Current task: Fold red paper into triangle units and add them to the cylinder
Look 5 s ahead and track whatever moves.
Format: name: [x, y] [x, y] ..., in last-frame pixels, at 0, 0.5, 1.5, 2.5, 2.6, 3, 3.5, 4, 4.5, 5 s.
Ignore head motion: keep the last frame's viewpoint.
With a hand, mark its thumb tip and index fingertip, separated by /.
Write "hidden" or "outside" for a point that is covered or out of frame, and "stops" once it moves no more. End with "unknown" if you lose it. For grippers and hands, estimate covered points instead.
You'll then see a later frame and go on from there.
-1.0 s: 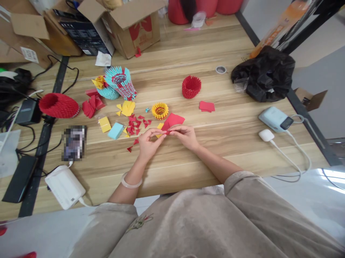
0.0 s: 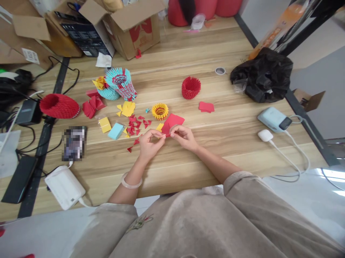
left hand: [165, 137]/[161, 137] [168, 136]/[166, 135] [167, 135]/[166, 135] [167, 136]/[165, 136] [167, 135]/[164, 136] [168, 136]/[167, 137] [169, 141]/[169, 142] [164, 134]/[160, 135] [166, 135]/[165, 133] [168, 136]/[168, 133]
right hand: [171, 135]/[172, 136] [169, 135]/[170, 136] [170, 134]/[168, 133] [171, 139]/[164, 140] [172, 136]/[165, 135] [168, 136]/[168, 137] [169, 133]/[166, 135] [168, 140]/[164, 140] [168, 136]/[169, 136] [169, 134]/[171, 134]

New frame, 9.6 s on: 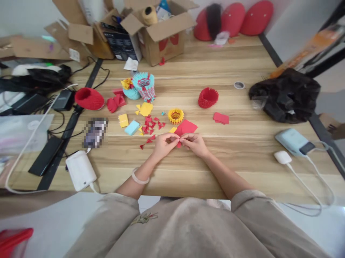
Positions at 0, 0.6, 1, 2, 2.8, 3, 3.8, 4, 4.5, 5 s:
left hand: [179, 140]/[179, 139] [177, 137]/[178, 132] [179, 137]/[178, 130] [184, 141]/[182, 134] [182, 139]/[180, 133] [183, 140]/[181, 135] stops
right hand: [180, 140]/[180, 141] [180, 140]/[179, 137] [181, 141]/[180, 134] [185, 143]/[184, 140] [184, 142]/[184, 140] [185, 142]/[184, 140] [184, 141]/[185, 141] [184, 142]/[184, 143] [183, 145]/[182, 145] [183, 143]/[184, 142]

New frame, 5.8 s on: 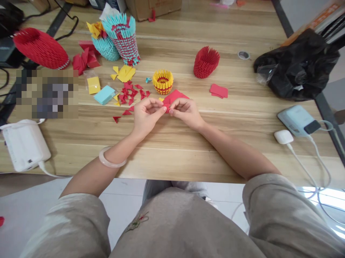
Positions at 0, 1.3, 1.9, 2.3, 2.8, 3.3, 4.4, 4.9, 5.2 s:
left hand: [168, 108]/[163, 105] [168, 117]/[170, 117] [165, 116]/[166, 117] [170, 114]/[168, 109] [169, 114]/[165, 112] [167, 113]/[165, 113] [167, 110]/[168, 110] stops

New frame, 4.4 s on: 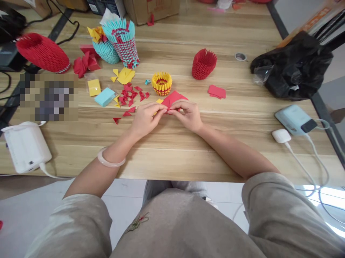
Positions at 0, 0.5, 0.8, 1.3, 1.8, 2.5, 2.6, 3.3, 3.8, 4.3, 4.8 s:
small folded red paper piece: [168, 111] [168, 110] [167, 110] [177, 102] [171, 103] [169, 107] [168, 108] [166, 114] [166, 115] stops
yellow and red origami cylinder: [161, 84] [161, 84] [161, 84] [162, 81] [160, 91] [154, 114] [153, 114] [152, 119] [151, 120] stops
left hand: [166, 111]/[167, 111] [166, 112]/[166, 114] [166, 110]/[165, 112] [168, 89]/[157, 68] unknown
right hand: [168, 112]/[169, 112] [168, 113]/[165, 110] [168, 112]/[165, 109] [176, 100]/[176, 97] [175, 103]/[176, 100] [171, 108]/[173, 105] [171, 109]/[172, 106] [168, 116]/[169, 112] [167, 116]/[168, 113] [166, 118]/[167, 115] [165, 119]/[167, 115]

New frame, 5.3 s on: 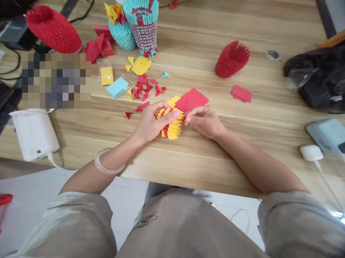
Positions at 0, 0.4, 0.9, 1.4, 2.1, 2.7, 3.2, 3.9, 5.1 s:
small folded red paper piece: [185, 120] [184, 120] [182, 119] [184, 116] [182, 119] [182, 117] [182, 116] [186, 110] hidden
yellow and red origami cylinder: [170, 123] [169, 124] [170, 123] [172, 121] [172, 123] [174, 122] [172, 120] [165, 111] [184, 116]
left hand: [180, 113]/[172, 118] [180, 114]/[172, 118] [177, 108]/[171, 117] [174, 103]/[169, 115] [176, 110]/[172, 117] [176, 108]/[173, 115] [168, 102]/[169, 110] [156, 100]/[171, 99] [161, 97]/[162, 109]
right hand: [187, 120]/[188, 118] [185, 120]/[186, 119] [183, 120]/[187, 117] [188, 116]/[188, 113] [182, 119]/[186, 118] [181, 116]/[184, 116] [182, 116]/[181, 116] [193, 110]/[186, 110] [179, 129]/[186, 116]

